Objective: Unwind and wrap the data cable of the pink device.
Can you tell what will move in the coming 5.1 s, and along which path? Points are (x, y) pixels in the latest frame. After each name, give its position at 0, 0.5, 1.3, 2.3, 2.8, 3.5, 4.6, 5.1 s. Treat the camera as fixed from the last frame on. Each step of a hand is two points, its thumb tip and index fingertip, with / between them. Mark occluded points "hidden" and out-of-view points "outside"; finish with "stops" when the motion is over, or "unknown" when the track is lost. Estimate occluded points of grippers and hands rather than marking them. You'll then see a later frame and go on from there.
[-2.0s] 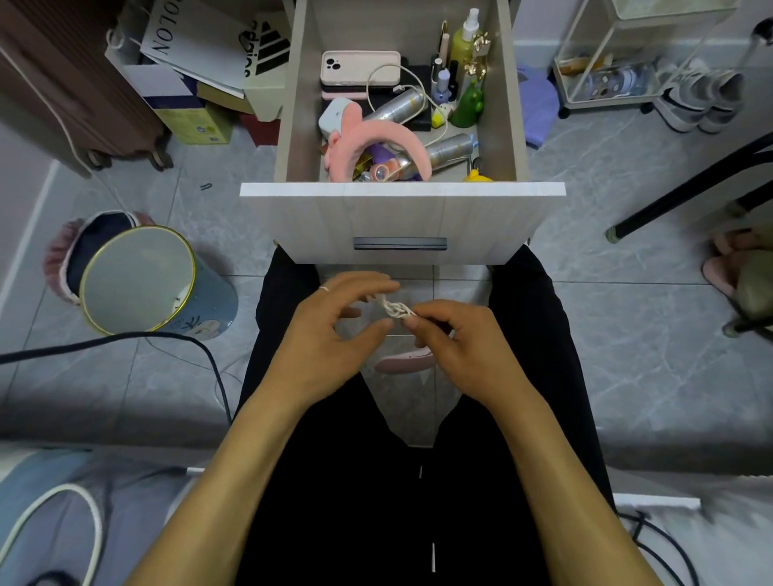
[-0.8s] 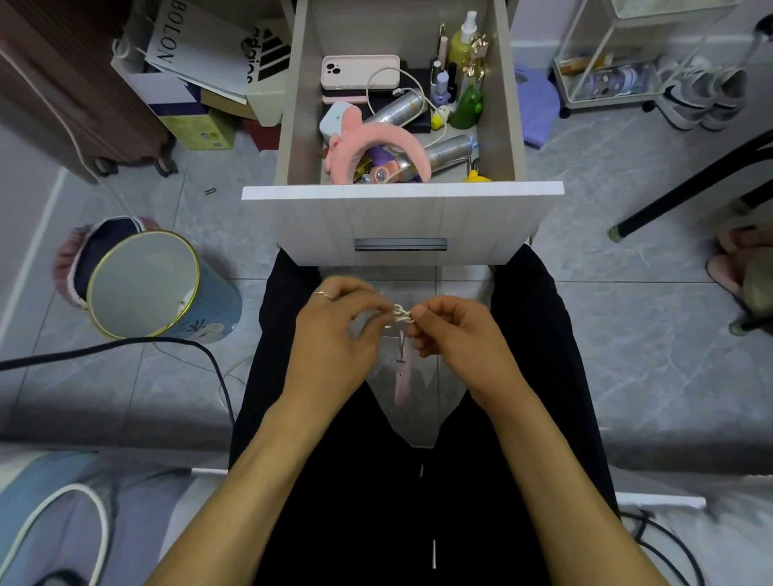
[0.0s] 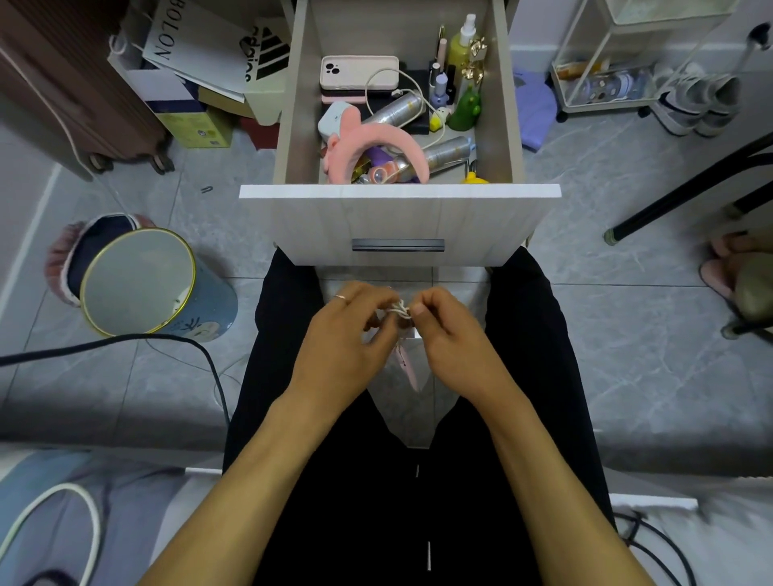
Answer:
white data cable: (401, 311) (404, 309) (398, 308) (398, 307) (388, 313) (421, 300) (417, 275) (408, 286)
small flat pink device: (407, 365) (401, 357) (391, 344) (401, 339) (372, 368) hidden (396, 353) (415, 345)
left hand: (396, 311)/(399, 301) (402, 307)/(406, 298) (365, 289)/(374, 298) (388, 316)/(400, 316) (368, 304)/(377, 303) (363, 298)/(366, 292) (397, 290)/(407, 289) (399, 292)/(406, 288)
right hand: (414, 303)/(407, 318) (417, 301)/(407, 317) (424, 306)/(416, 320) (419, 303)/(413, 317) (395, 326)/(397, 330) (432, 304)/(430, 307) (421, 302)/(414, 296) (424, 307)/(420, 309)

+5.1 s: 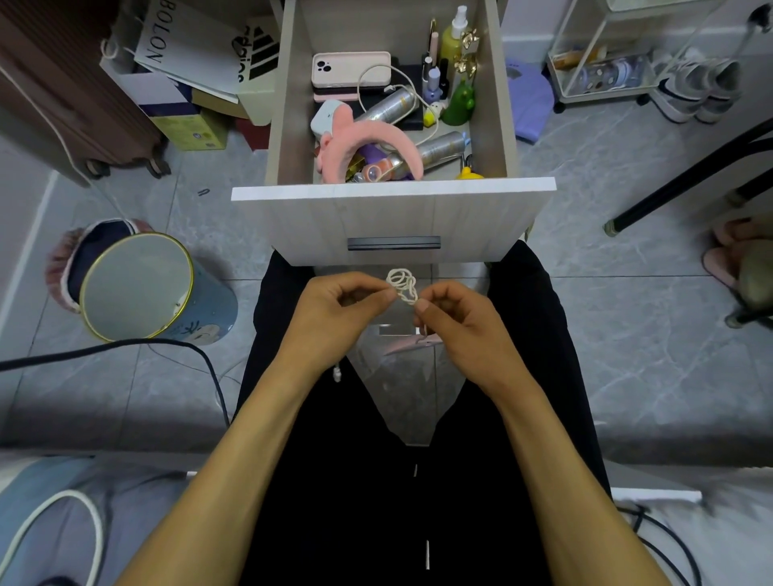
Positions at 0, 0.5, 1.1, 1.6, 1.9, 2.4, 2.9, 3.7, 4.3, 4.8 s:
white data cable: (402, 285) (405, 289) (407, 305) (399, 313) (394, 309) (378, 305) (373, 301) (376, 313) (384, 316) (373, 306)
small flat pink device: (411, 344) (423, 363) (421, 380) (406, 362) (397, 351) (402, 353) (375, 332) (380, 310) (407, 363) (391, 319)
left hand: (393, 291)/(400, 287) (404, 295)/(407, 285) (400, 305)/(403, 298) (397, 295)/(406, 295) (385, 297)/(394, 300) (361, 292)/(370, 297) (353, 293)/(361, 298) (364, 303)/(373, 308) (378, 301)/(383, 303) (365, 293)/(372, 291)
right hand: (419, 305)/(415, 308) (424, 298)/(412, 309) (420, 301)/(413, 293) (413, 302)/(412, 293) (409, 310)/(410, 327) (431, 298)/(444, 317) (425, 304)/(425, 327) (475, 282)/(466, 288) (417, 302)/(412, 274) (410, 304)/(409, 285)

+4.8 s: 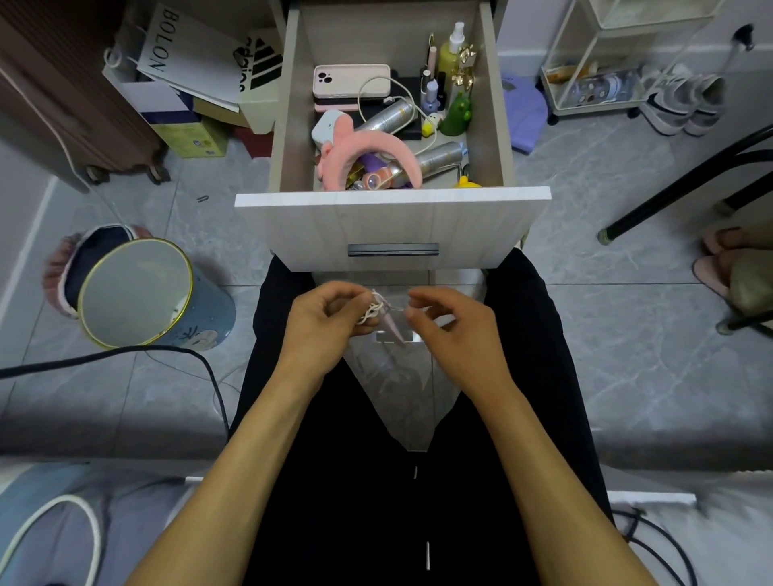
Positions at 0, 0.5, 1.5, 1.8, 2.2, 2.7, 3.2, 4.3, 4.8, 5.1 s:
white data cable: (373, 311) (373, 311) (385, 331) (391, 338) (391, 325) (399, 321) (395, 319) (384, 310) (402, 321) (383, 319)
small flat pink device: (391, 323) (400, 365) (401, 369) (403, 374) (407, 381) (396, 350) (405, 376) (401, 363) (393, 356) (393, 353)
left hand: (366, 297)/(373, 296) (366, 297)/(372, 295) (384, 330)/(389, 329) (388, 338)/(392, 337) (386, 326)/(388, 318) (387, 310)/(396, 311) (393, 299)/(403, 298) (366, 292)/(374, 290) (388, 319)/(387, 315) (360, 310)/(356, 308)
right hand: (410, 308)/(409, 289) (389, 324)/(386, 307) (390, 332)/(387, 326) (392, 341)/(395, 338) (406, 329)/(408, 329) (410, 316)/(411, 322) (412, 309)/(412, 316) (413, 315)/(418, 306) (438, 300)/(422, 287) (427, 322)/(418, 323)

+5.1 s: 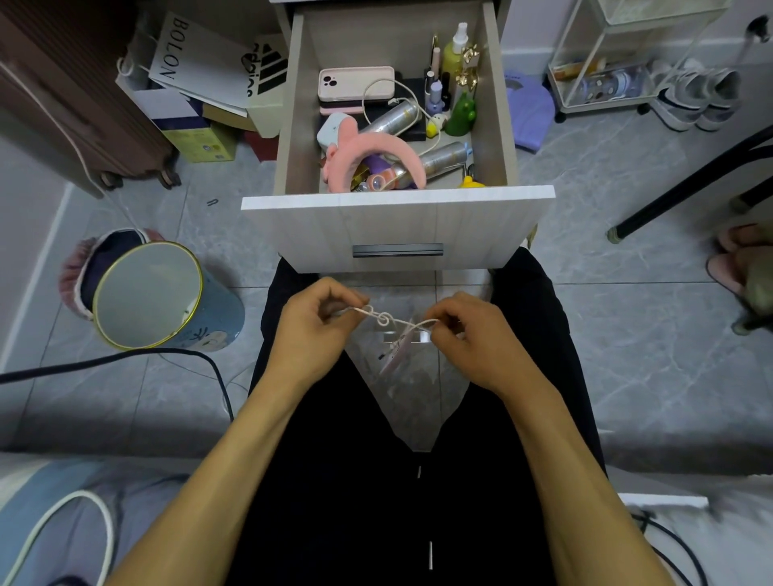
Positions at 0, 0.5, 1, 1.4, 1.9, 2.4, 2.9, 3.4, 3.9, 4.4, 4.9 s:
white data cable: (386, 319) (389, 316) (386, 310) (387, 302) (386, 325) (389, 329) (406, 326) (411, 327) (410, 329) (413, 330) (423, 330)
small flat pink device: (396, 353) (391, 348) (409, 362) (423, 370) (428, 376) (420, 374) (445, 388) (414, 373) (437, 388) (416, 379) (446, 385)
left hand: (364, 310)/(359, 308) (370, 309)/(369, 306) (366, 310)/(360, 305) (382, 305)/(391, 300) (386, 307)/(390, 304) (385, 304)/(393, 308) (372, 296)/(374, 282) (361, 287)/(369, 280) (382, 291)/(396, 295) (408, 307)/(426, 300) (414, 318)/(433, 306)
right hand: (430, 322)/(421, 323) (429, 303)/(418, 306) (407, 317)/(402, 314) (411, 314)/(402, 304) (411, 320)/(403, 308) (417, 309)/(402, 301) (429, 301)/(421, 309) (431, 301)/(422, 311) (423, 303)/(415, 314) (426, 302)/(414, 311) (435, 304)/(424, 310)

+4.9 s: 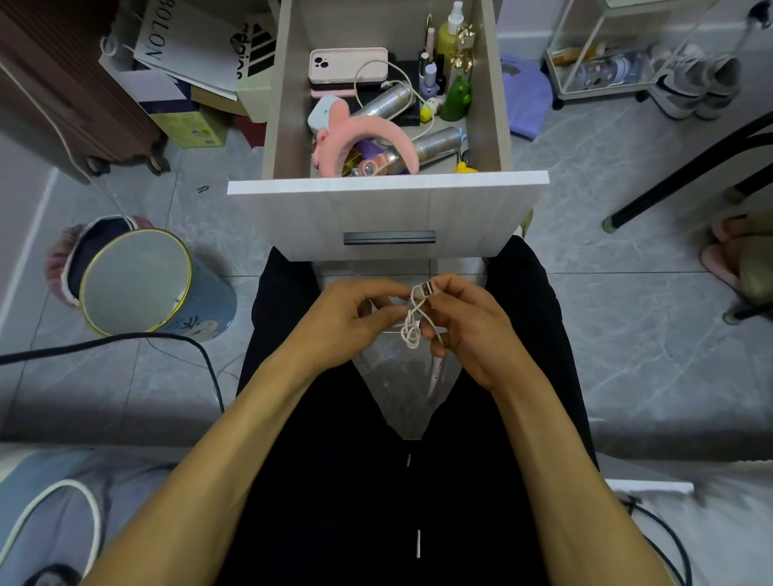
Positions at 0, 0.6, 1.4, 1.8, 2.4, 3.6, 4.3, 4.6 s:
white data cable: (413, 318) (405, 314) (405, 316) (412, 305) (408, 295) (385, 294) (395, 290) (369, 287)
small flat pink device: (436, 373) (422, 358) (426, 349) (424, 352) (409, 355) (391, 355) (410, 342) (394, 343)
left hand: (405, 306)/(424, 293) (382, 289)/(384, 305) (357, 277)/(366, 285) (377, 296)/(369, 256) (400, 309)/(404, 291) (387, 295)/(391, 288) (384, 281)/(390, 281) (355, 281)/(359, 280)
right hand: (426, 292)/(415, 298) (417, 293)/(416, 302) (419, 289)/(416, 301) (439, 285)/(423, 292) (436, 286)/(421, 286) (404, 297)/(398, 301) (422, 285)/(411, 282) (415, 289)/(417, 311)

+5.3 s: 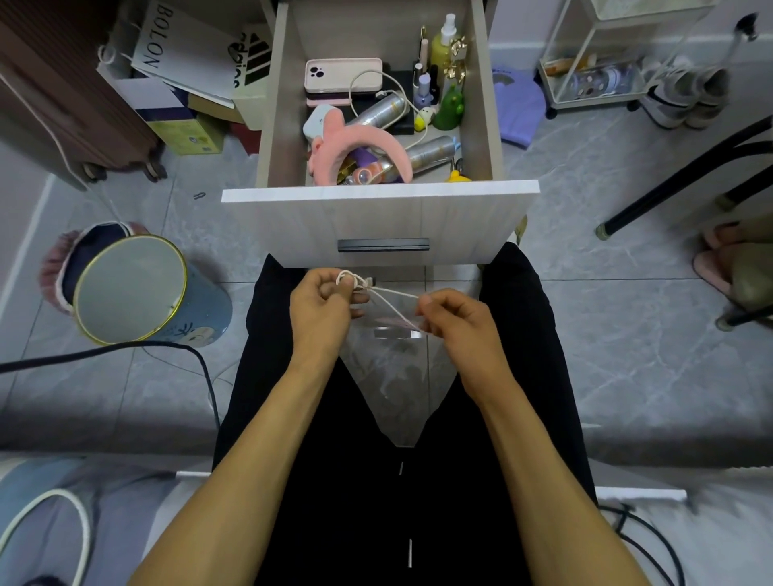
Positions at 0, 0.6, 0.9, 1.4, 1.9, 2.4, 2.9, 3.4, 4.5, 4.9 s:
white data cable: (365, 286) (358, 295) (384, 305) (374, 299) (391, 299) (390, 302) (393, 300) (391, 313) (386, 308) (392, 301)
small flat pink device: (386, 335) (369, 338) (370, 340) (373, 344) (375, 348) (436, 384) (399, 338) (425, 389) (413, 387) (393, 364)
left hand: (344, 277)/(351, 278) (338, 280)/(342, 283) (364, 281)/(363, 282) (375, 291)/(373, 296) (388, 289)/(391, 289) (382, 293)/(391, 295) (393, 304)/(403, 285) (384, 309)/(386, 300) (373, 304)/(359, 294) (382, 302)/(394, 295)
right hand: (422, 297)/(414, 314) (423, 294)/(420, 312) (446, 287)/(435, 287) (432, 304)/(424, 305) (407, 308)/(400, 303) (413, 301)/(412, 300) (405, 303)/(403, 300) (399, 320)/(394, 301) (400, 309)/(398, 305) (404, 303)/(402, 302)

